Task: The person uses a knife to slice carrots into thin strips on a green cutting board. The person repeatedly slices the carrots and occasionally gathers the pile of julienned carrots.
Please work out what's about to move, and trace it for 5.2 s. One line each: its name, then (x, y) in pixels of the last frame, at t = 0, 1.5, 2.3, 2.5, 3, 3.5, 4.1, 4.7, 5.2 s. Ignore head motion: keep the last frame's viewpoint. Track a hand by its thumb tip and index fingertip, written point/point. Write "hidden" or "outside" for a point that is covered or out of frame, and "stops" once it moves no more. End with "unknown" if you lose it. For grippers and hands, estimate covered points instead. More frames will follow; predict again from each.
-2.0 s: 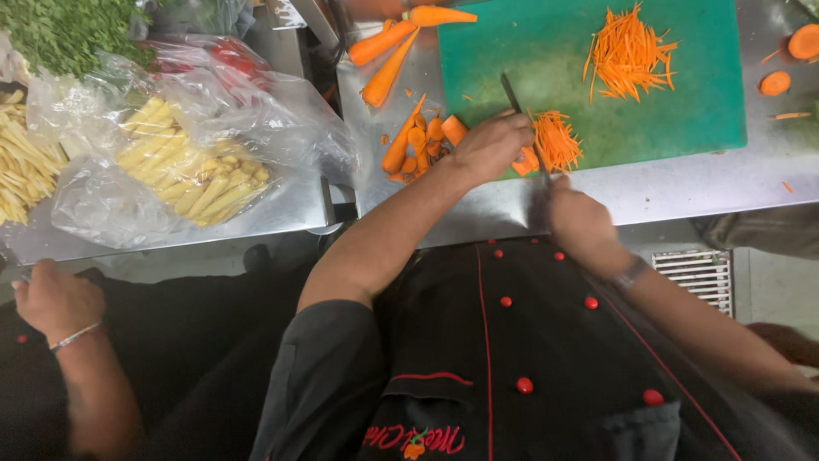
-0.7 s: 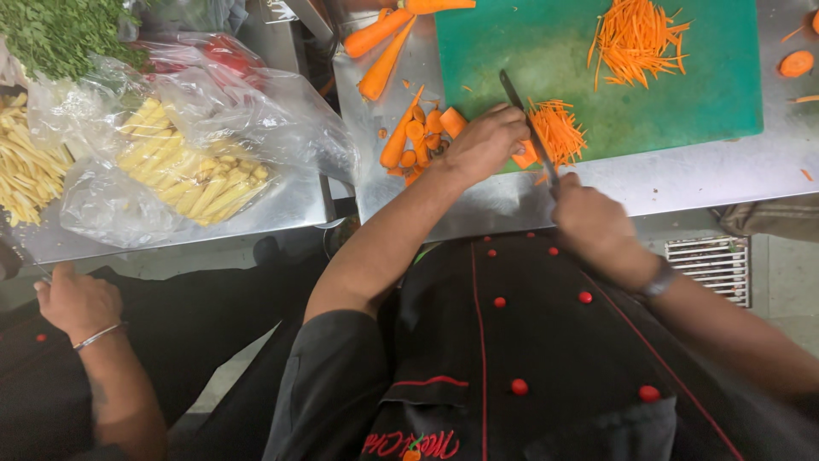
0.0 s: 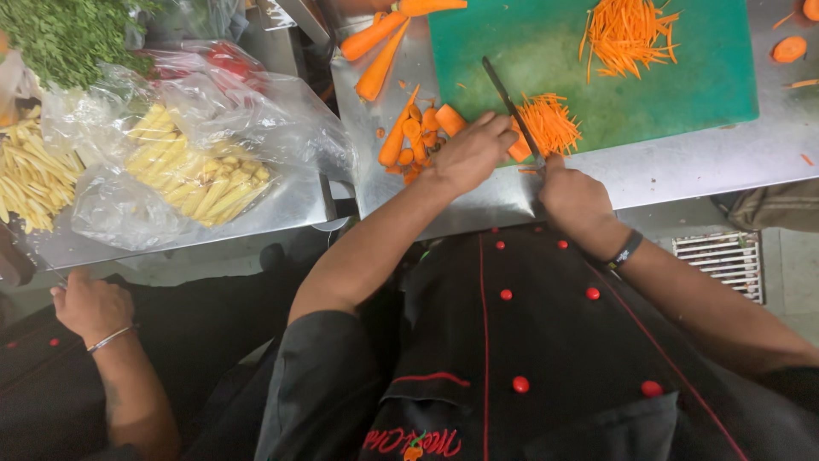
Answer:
long kitchen knife: (522, 124) (520, 126) (516, 125) (523, 128) (522, 127) (510, 123) (505, 122) stops
left hand: (503, 158)/(512, 142) (504, 143)/(514, 136) (505, 144)/(515, 137) (505, 143)/(512, 139) (505, 144)/(510, 143) (504, 145)/(511, 140) (496, 140)/(502, 136) (494, 137)/(502, 134) (491, 135)/(502, 134)
right hand: (547, 184)/(556, 174) (553, 189)/(557, 174) (551, 192)/(557, 172) (546, 187)/(559, 181) (539, 206)/(550, 180) (535, 179)/(544, 176) (539, 180)/(550, 171) (538, 190)/(543, 173) (536, 181)/(545, 171)

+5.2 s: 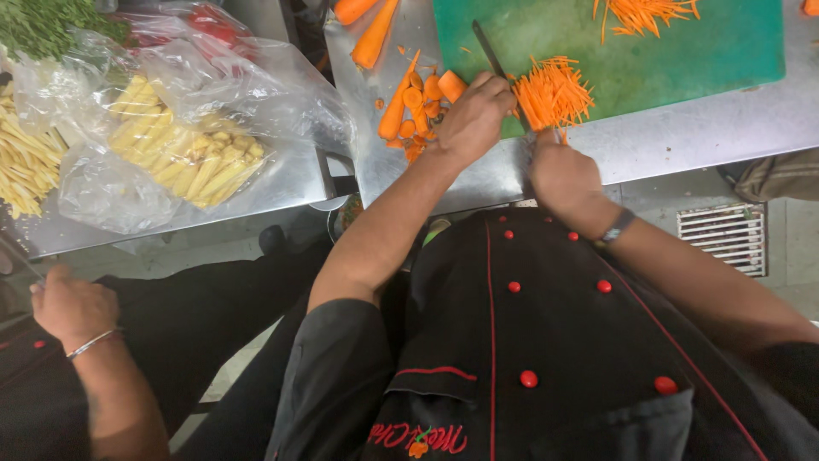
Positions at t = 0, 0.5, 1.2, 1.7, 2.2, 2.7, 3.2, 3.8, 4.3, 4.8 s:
long kitchen knife: (511, 91) (511, 92) outside (578, 88) (605, 19) (614, 52) (565, 98) (567, 101) (561, 94) (558, 97)
bunch of julienned carrot: (554, 92) (554, 92) (602, 72) (607, 66) stops
left hand: (497, 112)/(509, 111) (502, 114)/(509, 112) (496, 118)/(511, 104) (393, 125)/(388, 112) (538, 95)/(567, 73) (538, 100)/(555, 95) (550, 98)/(554, 88) (549, 99)/(555, 92) (547, 98)/(552, 94) (547, 99)/(549, 96)
right hand: (544, 161)/(553, 150) (541, 160)/(548, 152) (638, 104)/(635, 55) (624, 189)/(622, 156) (628, 133)/(624, 100) (623, 176)/(616, 157) (594, 205)/(589, 181) (598, 186)/(614, 160) (601, 199)/(607, 153) (589, 167)/(603, 151)

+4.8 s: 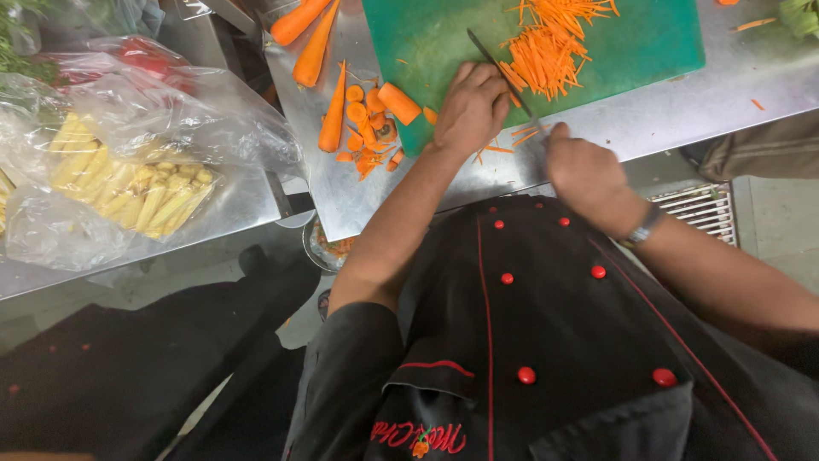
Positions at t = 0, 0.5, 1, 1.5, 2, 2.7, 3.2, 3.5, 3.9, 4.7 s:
long kitchen knife: (514, 92) (527, 55) outside (644, 25) (662, 30) (648, 25) (648, 17) (655, 14) (659, 12) (519, 75)
bunch of julienned carrot: (544, 61) (553, 56) outside outside hidden hidden hidden hidden hidden hidden
pile of julienned carrot: (563, 10) (563, 10) outside outside stops
thick carrot chunk: (399, 104) (399, 104) (399, 104) (399, 104) (399, 104) (399, 104) (399, 104) (399, 104) (399, 104) (373, 80)
few thin carrot scraps: (511, 141) (511, 141) (511, 141) (511, 141) (502, 128) (472, 163) (453, 185) (466, 195) hidden hidden
left hand: (504, 95)/(505, 92) (498, 102)/(495, 90) (569, 28)/outside (478, 97)/(468, 86) (503, 152)/(488, 122) (481, 162)/(469, 140) (439, 208)/(450, 172) (455, 196)/(460, 184) (472, 56)/(447, 32) (381, 70)/(355, 46)
right hand: (552, 158)/(563, 142) (577, 153)/(560, 104) (591, 140)/(595, 123) (593, 157)/(604, 150) (614, 135)/(617, 126) (606, 128)/(619, 118) (612, 127)/(619, 118) (615, 122)/(627, 110) (620, 132)/(625, 132) (581, 158)/(569, 150)

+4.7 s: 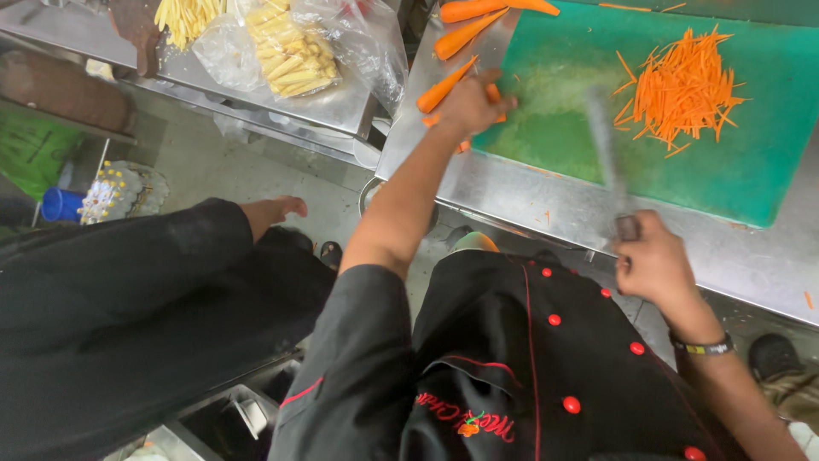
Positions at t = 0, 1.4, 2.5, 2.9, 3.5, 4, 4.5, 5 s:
long kitchen knife: (610, 164) (555, 147) (553, 149) (563, 133) (552, 149) (551, 140) (560, 137) (550, 153)
thick carrot chunk: (493, 99) (533, 128) (530, 127) (536, 129) stops
left hand: (505, 101)/(496, 74) (539, 134)/(543, 125) stops
right hand: (624, 261)/(618, 248) (548, 226)/(561, 200) (555, 215)/(568, 205) (549, 231)/(549, 217) (551, 230)/(558, 214) (548, 213)/(559, 201) (555, 239)/(553, 227) (547, 224)/(559, 217)

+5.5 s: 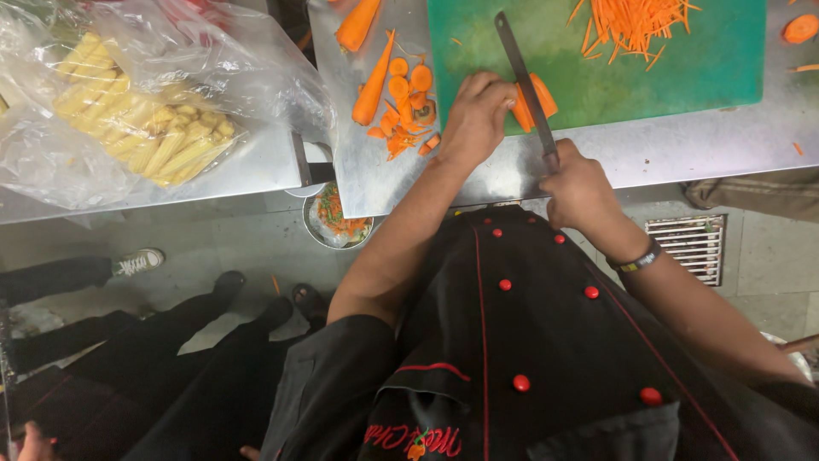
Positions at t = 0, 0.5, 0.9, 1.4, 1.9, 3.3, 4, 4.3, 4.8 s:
long kitchen knife: (529, 90) (533, 123) (517, 97) (526, 111) (517, 101) (510, 106) (540, 110) (529, 105) (546, 106)
left hand: (507, 103)/(513, 95) (504, 101)/(510, 94) (502, 102)/(509, 94) (501, 105)/(509, 98) (498, 105)/(507, 100) (497, 103)/(503, 94) (500, 110)/(498, 91) (507, 109)/(508, 94) (521, 112)/(518, 95)
right hand: (554, 203)/(545, 189) (563, 208)/(568, 191) (547, 197)/(542, 190) (568, 220)/(565, 204) (546, 193)/(540, 179) (539, 186)/(543, 171) (568, 226)/(562, 209) (556, 202)/(566, 164) (563, 208)/(578, 168)

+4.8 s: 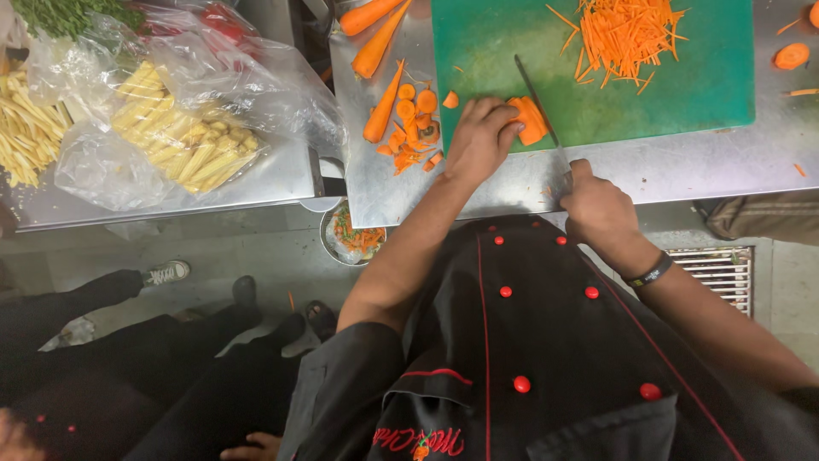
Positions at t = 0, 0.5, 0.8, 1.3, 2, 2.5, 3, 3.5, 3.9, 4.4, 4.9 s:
long kitchen knife: (545, 120) (548, 124) (546, 126) (548, 128) (562, 115) (555, 122) (554, 120) (552, 117) (565, 106) (558, 116) (558, 125)
thick carrot chunk: (527, 120) (533, 120) (535, 127) (538, 127) (541, 121) (541, 121) stops
left hand: (519, 126)/(515, 110) (517, 132)/(523, 118) (528, 126)/(535, 111) (521, 128)/(530, 119) (527, 131)/(539, 108) (546, 146)/(544, 103) (541, 145)/(543, 105) (531, 129)/(541, 108) (534, 129)/(544, 116) (536, 120)/(555, 118) (533, 121)/(553, 119)
right hand: (565, 219)/(579, 180) (574, 211)/(576, 185) (578, 215)/(576, 208) (564, 199)/(579, 173) (575, 218)/(575, 188) (574, 220)/(581, 179) (570, 217)/(581, 177) (577, 216)/(576, 173) (574, 209)/(587, 169) (588, 194)/(598, 169) (575, 209)/(585, 177)

